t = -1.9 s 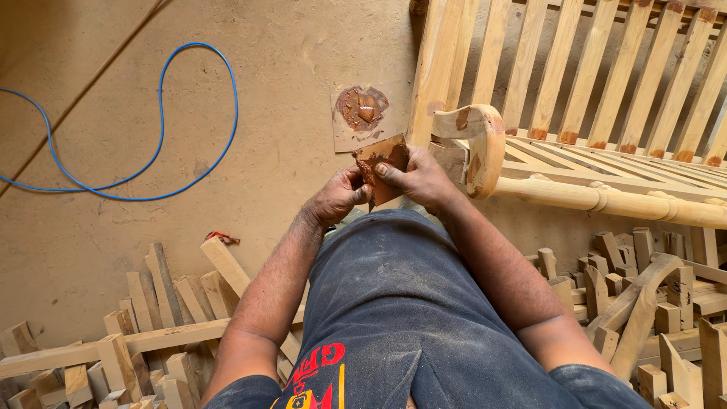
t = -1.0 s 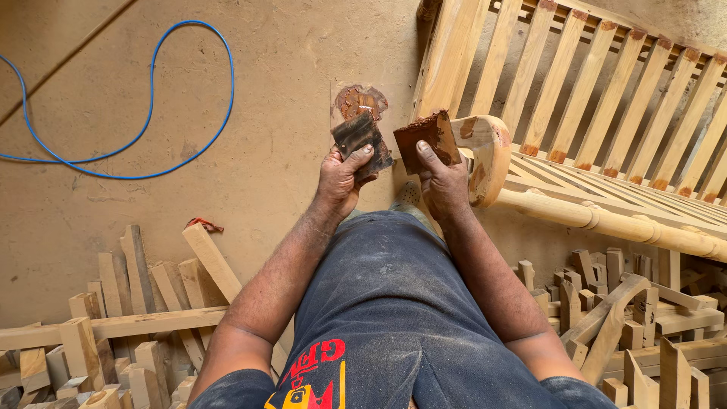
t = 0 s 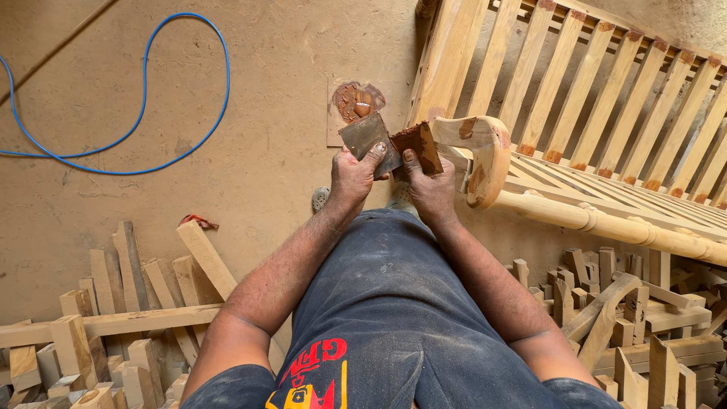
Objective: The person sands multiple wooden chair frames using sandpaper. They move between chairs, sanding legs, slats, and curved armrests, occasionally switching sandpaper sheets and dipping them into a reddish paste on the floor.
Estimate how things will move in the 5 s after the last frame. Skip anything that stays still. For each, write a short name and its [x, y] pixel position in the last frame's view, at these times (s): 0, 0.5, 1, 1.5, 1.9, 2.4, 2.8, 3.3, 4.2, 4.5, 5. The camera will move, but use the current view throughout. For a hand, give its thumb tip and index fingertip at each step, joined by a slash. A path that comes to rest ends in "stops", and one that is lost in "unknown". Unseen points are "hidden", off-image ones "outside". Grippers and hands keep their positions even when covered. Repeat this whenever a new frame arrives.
dark rectangular scraper sheet: [370, 144] [368, 137] [367, 134] [366, 133] [360, 135] [358, 139] [350, 143] [293, 95] [344, 130] [356, 146] [362, 159]
tan paste-stained scraper sheet: [416, 150] [411, 150] [406, 152] [403, 155] [399, 154] [392, 153] [384, 154] [399, 150] [410, 148] stops
left hand: [380, 146]/[380, 143] [380, 140]/[377, 132] [378, 135]/[379, 128] [379, 134]/[380, 133] [373, 135]/[372, 128] [361, 140]/[362, 135] [352, 141]/[359, 140] [297, 97]/[299, 92] [341, 138]/[356, 129] [365, 154]/[370, 142] [369, 166]/[377, 148]
right hand: [406, 153]/[399, 152] [394, 159]/[393, 160] [388, 163]/[389, 162] [391, 161]/[391, 145] [393, 155]/[389, 129] [390, 154]/[383, 127] [390, 157]/[377, 130] [391, 162]/[390, 152] [414, 153]/[406, 139] [409, 152]/[403, 136] [405, 156]/[399, 141]

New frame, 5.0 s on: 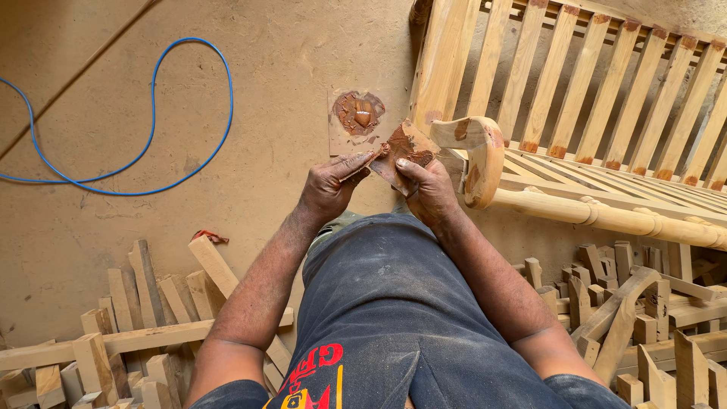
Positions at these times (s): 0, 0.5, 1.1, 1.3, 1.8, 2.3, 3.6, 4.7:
dark rectangular scraper sheet: [360, 166] [344, 162] [348, 155] [342, 143] [358, 157] [356, 162] [348, 155] [359, 156]
tan paste-stained scraper sheet: [404, 157] [423, 142] [416, 148] [410, 150] [406, 151] [430, 135] [399, 154] [385, 167]
left hand: [367, 173]/[374, 154] [335, 158]/[351, 159] [339, 151]/[348, 148] [342, 145]/[352, 140] [367, 169]/[376, 170] [356, 171]/[364, 175] [313, 141]/[368, 126] [335, 143]/[377, 140]
right hand: [403, 160]/[396, 147] [421, 151]/[412, 135] [413, 154]/[409, 138] [409, 155]/[405, 143] [403, 156]/[397, 146] [427, 140]/[420, 126] [397, 162]/[389, 145] [381, 173]/[376, 163]

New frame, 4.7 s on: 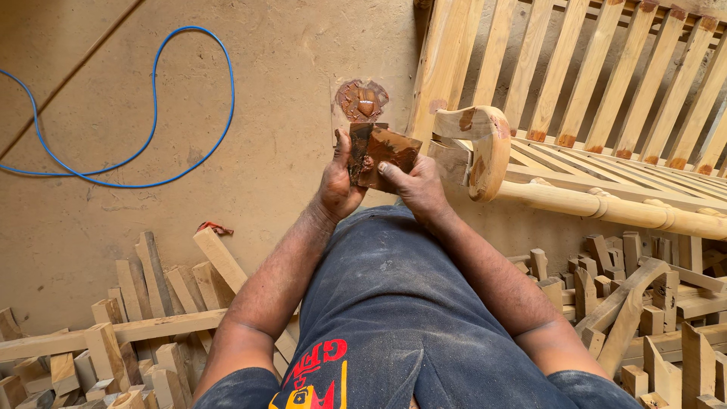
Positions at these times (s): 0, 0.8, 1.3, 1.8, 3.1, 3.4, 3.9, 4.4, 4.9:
dark rectangular scraper sheet: [361, 148] [346, 154] [352, 145] [361, 144] [395, 151] [355, 131] [358, 139] [363, 139] [353, 124]
tan paste-stained scraper sheet: [387, 159] [411, 137] [413, 130] [407, 132] [398, 129] [396, 139] [398, 137] [408, 139] [404, 130]
left hand: [337, 134]/[379, 131] [303, 143]/[356, 131] [337, 138]/[345, 131] [364, 139]/[364, 129] [396, 164]/[397, 152] [360, 134]/[360, 131] [365, 137]/[364, 130] [370, 137]/[374, 131] [348, 135]/[359, 124]
right hand: [384, 164]/[378, 155] [406, 142]/[396, 133] [405, 148]/[405, 133] [396, 158]/[393, 148] [386, 178]/[381, 156] [388, 168]/[385, 157] [385, 168]/[381, 153] [390, 167]/[385, 157] [405, 154]/[405, 139]

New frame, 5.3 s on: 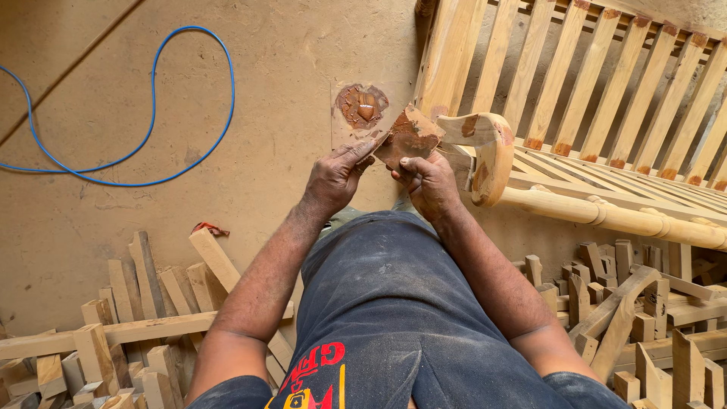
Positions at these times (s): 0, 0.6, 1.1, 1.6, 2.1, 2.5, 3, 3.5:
dark rectangular scraper sheet: [368, 151] [320, 148] [350, 148] [357, 149] [362, 149] [339, 166] [343, 165] [303, 158]
tan paste-stained scraper sheet: [408, 139] [417, 134] [398, 135] [383, 145] [392, 174] [400, 164] [402, 149] [383, 160]
square board with reddish paste: [365, 114] [365, 114] [365, 114] [365, 114] [365, 114] [365, 114] [360, 119] [344, 101]
left hand: [369, 160]/[376, 141] [325, 162]/[322, 149] [346, 158]/[349, 144] [359, 161]/[361, 158] [360, 153]/[360, 153] [338, 168]/[335, 167] [344, 164]/[335, 163] [301, 157]/[302, 154]
right hand: [407, 159]/[406, 147] [416, 154]/[416, 141] [387, 144]/[389, 136] [371, 151]/[373, 155] [384, 179]/[386, 179] [399, 168]/[398, 169] [401, 147]/[412, 153] [385, 161]/[386, 159]

